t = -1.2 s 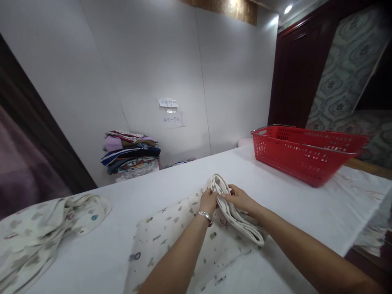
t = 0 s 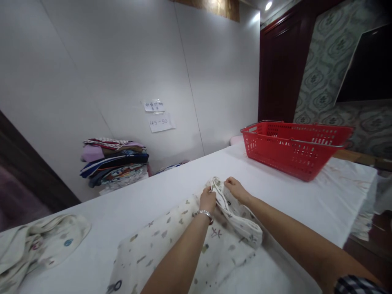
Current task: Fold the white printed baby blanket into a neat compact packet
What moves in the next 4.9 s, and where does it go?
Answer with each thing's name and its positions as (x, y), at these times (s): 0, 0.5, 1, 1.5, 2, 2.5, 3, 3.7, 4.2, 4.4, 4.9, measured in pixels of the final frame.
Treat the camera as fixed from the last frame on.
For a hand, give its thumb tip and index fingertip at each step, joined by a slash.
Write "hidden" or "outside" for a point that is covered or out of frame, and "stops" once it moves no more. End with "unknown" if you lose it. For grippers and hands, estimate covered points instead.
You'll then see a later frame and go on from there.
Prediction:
left hand: (215, 193)/(215, 187) (219, 194)/(218, 189) (219, 194)/(217, 189) (220, 192)/(218, 189) (223, 187)/(221, 191) (222, 189)/(222, 192) (217, 188)/(218, 191) (218, 187)/(217, 193) unknown
right hand: (225, 183)/(226, 186) (223, 188)/(223, 189) (231, 192)/(227, 184) (225, 190)/(224, 187) (229, 192)/(224, 187) (228, 190)/(226, 184) (231, 195)/(227, 185) (220, 204)/(213, 194) (228, 191)/(224, 188) stops

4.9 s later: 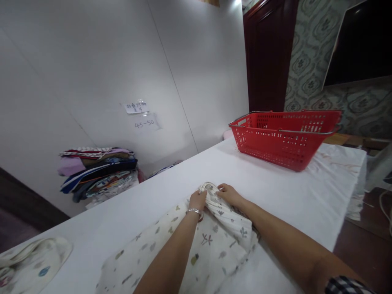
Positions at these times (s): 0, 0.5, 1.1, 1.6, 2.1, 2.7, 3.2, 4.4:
right hand: (217, 194)/(217, 190) (216, 192)/(217, 191) (218, 197)/(215, 194) (209, 186)/(206, 187) (211, 189)/(210, 188) (209, 189)/(206, 188) (208, 185)/(206, 186) (213, 183)/(206, 183)

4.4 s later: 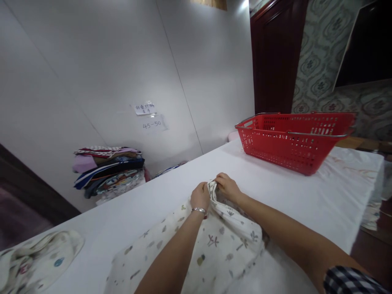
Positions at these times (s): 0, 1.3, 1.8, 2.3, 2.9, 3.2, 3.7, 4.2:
white printed baby blanket: (189, 244) (195, 251) (194, 251) (192, 247) (192, 245) (184, 245) (178, 250) (178, 251)
left hand: (205, 185)/(208, 184) (143, 229)/(137, 245) (185, 206)/(182, 198) (207, 210)/(201, 197) (228, 220)/(221, 203) (259, 263)/(248, 225) (247, 238)/(247, 241) (238, 226)/(238, 238)
right hand: (219, 184)/(213, 184) (218, 185)/(213, 186) (217, 185)/(213, 186) (218, 184)/(214, 185) (222, 183)/(217, 182) (221, 182)/(216, 181) (238, 185)/(235, 182) (253, 225)/(259, 230)

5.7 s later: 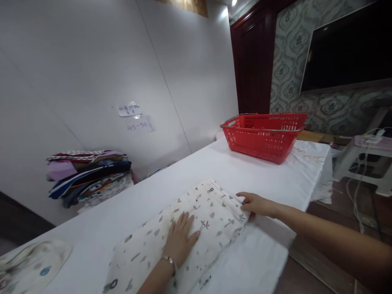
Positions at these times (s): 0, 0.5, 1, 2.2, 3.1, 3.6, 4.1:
white printed baby blanket: (181, 235) (184, 238) (184, 238) (184, 238) (184, 252) stops
left hand: (196, 231)/(191, 216) (171, 222)/(169, 211) (166, 221)/(162, 212) (140, 289)/(130, 272) outside outside outside
right hand: (240, 209)/(235, 196) (205, 199)/(202, 186) (194, 195)/(198, 182) (213, 213)/(212, 199) (203, 289)/(188, 270) (185, 293)/(180, 293) outside

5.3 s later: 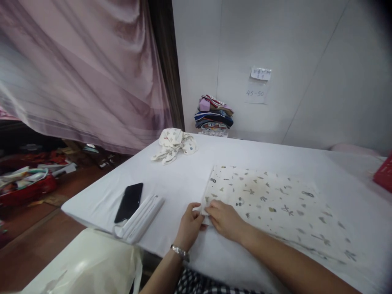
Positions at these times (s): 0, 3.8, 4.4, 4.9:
white printed baby blanket: (268, 206) (259, 201) (264, 206) (263, 209)
left hand: (204, 215)/(200, 207) (204, 209)/(199, 204) (202, 212)/(201, 206) (204, 206)/(199, 200)
right hand: (212, 216)/(209, 220) (343, 234)/(342, 237) unknown

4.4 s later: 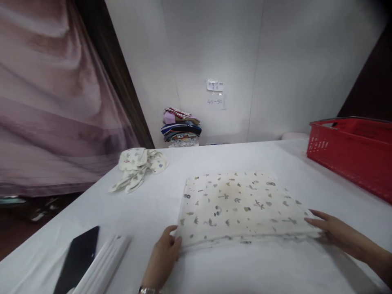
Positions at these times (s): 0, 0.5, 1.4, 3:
white printed baby blanket: (238, 207) (238, 210) (238, 210) (244, 193)
left hand: (179, 237)/(178, 230) (181, 229)/(175, 224) (206, 183)/(195, 177) (258, 170)/(255, 172)

